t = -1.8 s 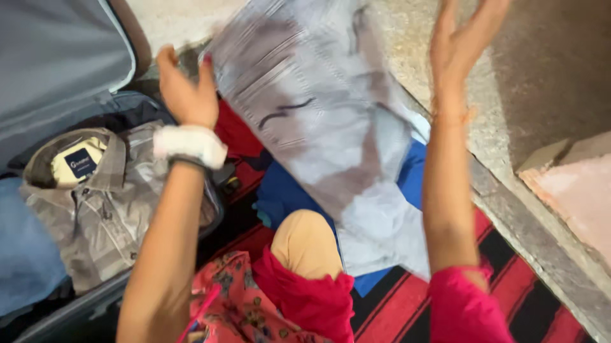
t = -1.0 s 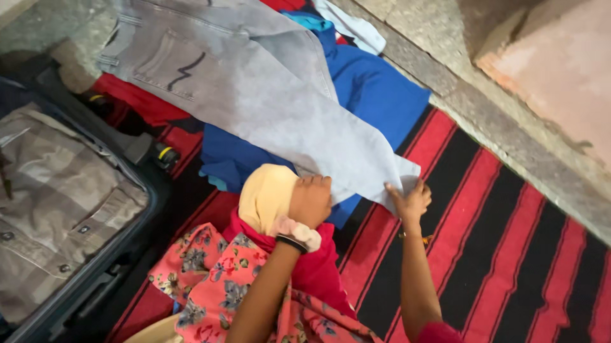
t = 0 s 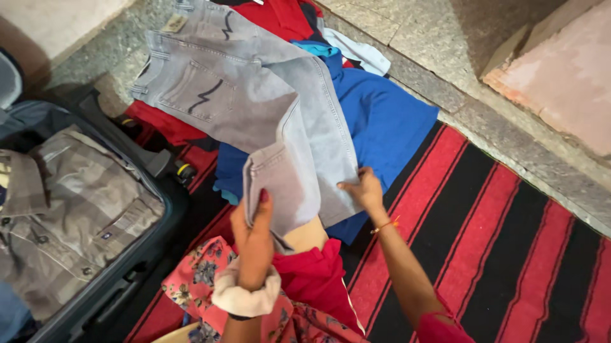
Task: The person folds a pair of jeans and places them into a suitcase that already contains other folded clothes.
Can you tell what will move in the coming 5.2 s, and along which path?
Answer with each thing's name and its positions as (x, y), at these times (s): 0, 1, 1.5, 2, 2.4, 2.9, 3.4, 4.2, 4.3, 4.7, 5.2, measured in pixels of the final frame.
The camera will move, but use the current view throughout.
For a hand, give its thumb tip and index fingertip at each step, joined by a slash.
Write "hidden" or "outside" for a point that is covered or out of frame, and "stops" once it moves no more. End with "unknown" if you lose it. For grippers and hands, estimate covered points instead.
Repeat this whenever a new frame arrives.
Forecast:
light grey jeans: (267, 114) (248, 106) (264, 106) (271, 93) (277, 103) (272, 95) (267, 84) (264, 81) (262, 84) (264, 87) (257, 95)
left hand: (266, 200)/(267, 198) (218, 204)/(217, 195) (251, 203)/(255, 201) (284, 185)/(290, 181) (365, 181)/(353, 148) (162, 92)/(147, 86) (171, 87)/(142, 79) (145, 69)/(128, 63) (154, 72)/(129, 63) (172, 84)/(161, 79) (156, 112)/(150, 107)
right hand: (340, 184)/(363, 168) (476, 99)/(470, 95) (423, 163)/(430, 159) (491, 112)/(514, 104) (448, 142)/(439, 145) (388, 124)/(398, 107) (255, 9)/(253, 5) unknown

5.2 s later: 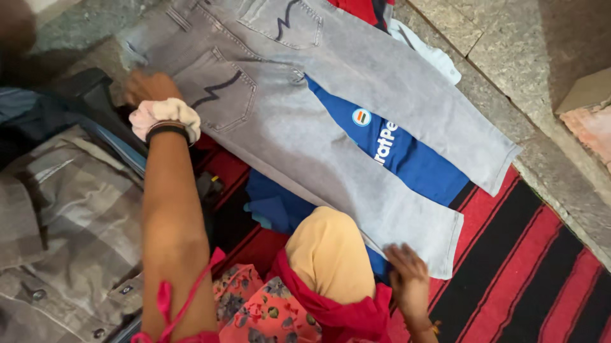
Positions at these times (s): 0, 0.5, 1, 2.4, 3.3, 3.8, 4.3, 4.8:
light grey jeans: (301, 110) (286, 118) (295, 138) (287, 119) (290, 123) (291, 119) (296, 121) (299, 115)
left hand: (174, 108)/(167, 101) (285, 189)/(300, 173) (289, 290)/(286, 272) (283, 203)/(282, 197) (297, 191)/(311, 215) (267, 205)/(286, 208) (279, 226)/(277, 220) (285, 201)/(287, 198)
right hand: (394, 270)/(388, 250) (428, 262)/(437, 258) (465, 232)/(474, 213) (355, 160)/(354, 156) (361, 146)/(365, 128) (339, 176)/(338, 177) (353, 186)/(350, 203) (350, 194)/(359, 193)

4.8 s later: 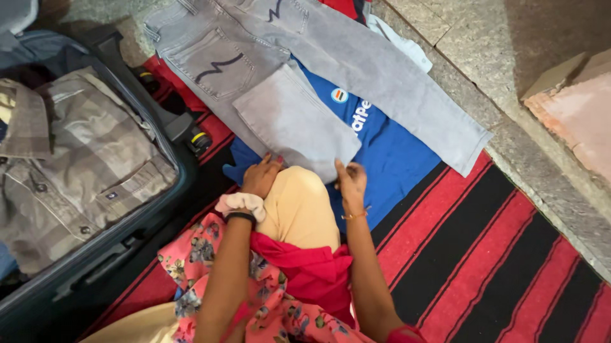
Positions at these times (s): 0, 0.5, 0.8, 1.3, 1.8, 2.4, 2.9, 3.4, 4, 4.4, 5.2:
light grey jeans: (291, 81) (291, 80) (290, 73) (285, 69) (283, 68) (284, 71) (286, 69) (283, 66) (278, 66) (274, 66) (270, 67)
left hand: (278, 167)/(281, 167) (277, 165)/(282, 167) (276, 165)/(281, 165) (258, 99)/(244, 95) (276, 116)/(267, 93) (341, 193)/(338, 185) (336, 193)/(336, 191) (340, 195)/(340, 192) (344, 197)/(343, 197) (346, 196)/(344, 192) (344, 194)/(343, 191)
right hand: (338, 162)/(347, 163) (354, 141)/(361, 139) (350, 141)/(367, 138) (330, 153)/(339, 140) (329, 154)/(338, 137) (351, 164)/(361, 153) (470, 143)/(452, 144) (493, 134)/(495, 138) (308, 72)/(311, 57) (338, 73)/(341, 61) (321, 62)/(322, 59)

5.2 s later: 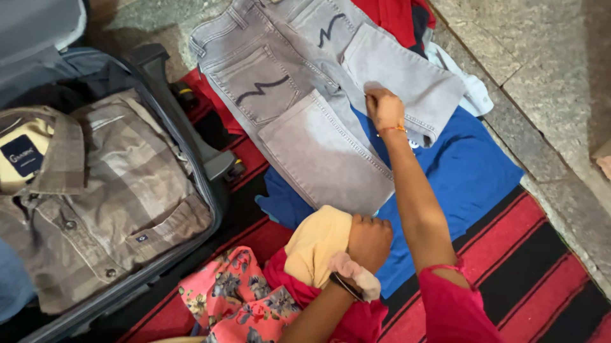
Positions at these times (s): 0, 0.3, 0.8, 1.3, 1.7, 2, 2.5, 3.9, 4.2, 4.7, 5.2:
light grey jeans: (320, 95) (326, 94) (328, 98) (301, 120) (295, 132) (296, 125) (307, 121) (344, 136) (414, 134) (365, 168) (372, 157)
left hand: (383, 237)/(382, 233) (384, 236)/(383, 232) (382, 237)/(380, 233) (385, 256)/(383, 252) (390, 261)/(387, 253) (400, 256)/(396, 252) (229, 75)/(219, 74) (194, 44)/(197, 51) (232, 31)/(224, 29) (262, 156)/(248, 141) (297, 136)/(288, 111)
right hand: (372, 94)/(372, 90) (447, 103)/(468, 99) (461, 83)/(465, 81) (345, 209)/(334, 203) (357, 223)/(351, 213) (359, 230)/(353, 219) (360, 230)/(356, 220) (490, 217)/(483, 206) (584, 215)/(576, 229) (448, 248)/(455, 234) (452, 250)/(458, 236)

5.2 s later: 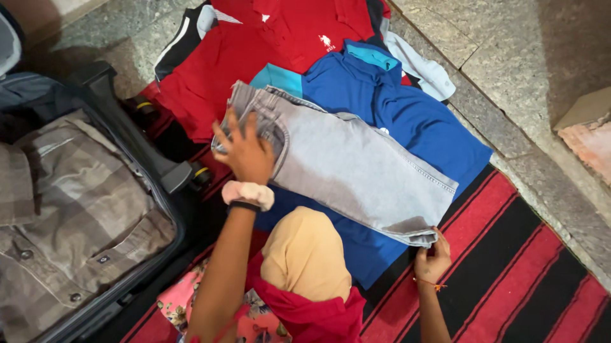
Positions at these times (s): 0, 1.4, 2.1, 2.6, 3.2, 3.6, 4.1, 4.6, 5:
light grey jeans: (336, 162) (336, 168) (342, 135) (315, 149) (336, 144) (358, 164) (366, 166) (324, 150) (328, 151)
left hand: (261, 143)/(248, 118) (213, 135)/(200, 136) (203, 107)/(191, 99) (214, 123)/(198, 128) (273, 132)/(259, 105) (348, 188)/(346, 157) (340, 179)/(340, 158) (253, 114)/(241, 91) (242, 116)/(226, 87)
right hand: (428, 244)/(432, 230) (450, 238)/(454, 237) (462, 225)/(464, 219) (395, 197)/(398, 175) (319, 130)/(313, 114) (340, 167)/(325, 155) (391, 183)/(367, 156) (359, 174)/(363, 163) (351, 169)/(358, 155)

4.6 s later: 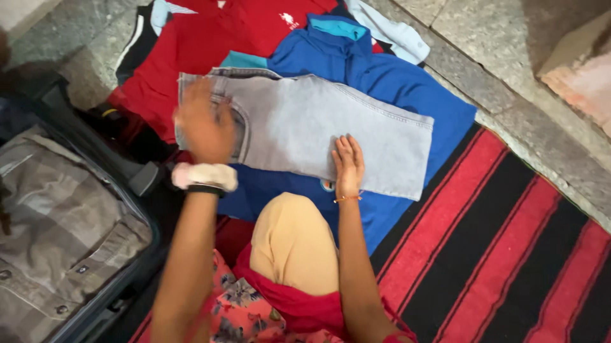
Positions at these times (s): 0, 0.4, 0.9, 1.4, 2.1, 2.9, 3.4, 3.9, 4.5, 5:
light grey jeans: (305, 131) (311, 131) (312, 132) (312, 131) (325, 132) (347, 138) (345, 138) (345, 134) (347, 133) (378, 141)
left hand: (223, 104)/(205, 82) (217, 109)/(195, 81) (212, 109)/(183, 116) (221, 110)/(206, 104) (251, 128)/(233, 104) (292, 140)/(266, 117) (312, 139)/(286, 109) (272, 118)/(262, 116) (285, 130)/(254, 130) (399, 191)/(387, 157)
right hand: (346, 150)/(350, 138) (336, 146)/(342, 130) (287, 110)/(291, 105) (287, 106)/(280, 97) (296, 104)/(278, 100) (297, 115)/(282, 110) (309, 125)/(301, 124) (311, 115)/(336, 103) (311, 125)/(321, 118) (390, 163)/(378, 155)

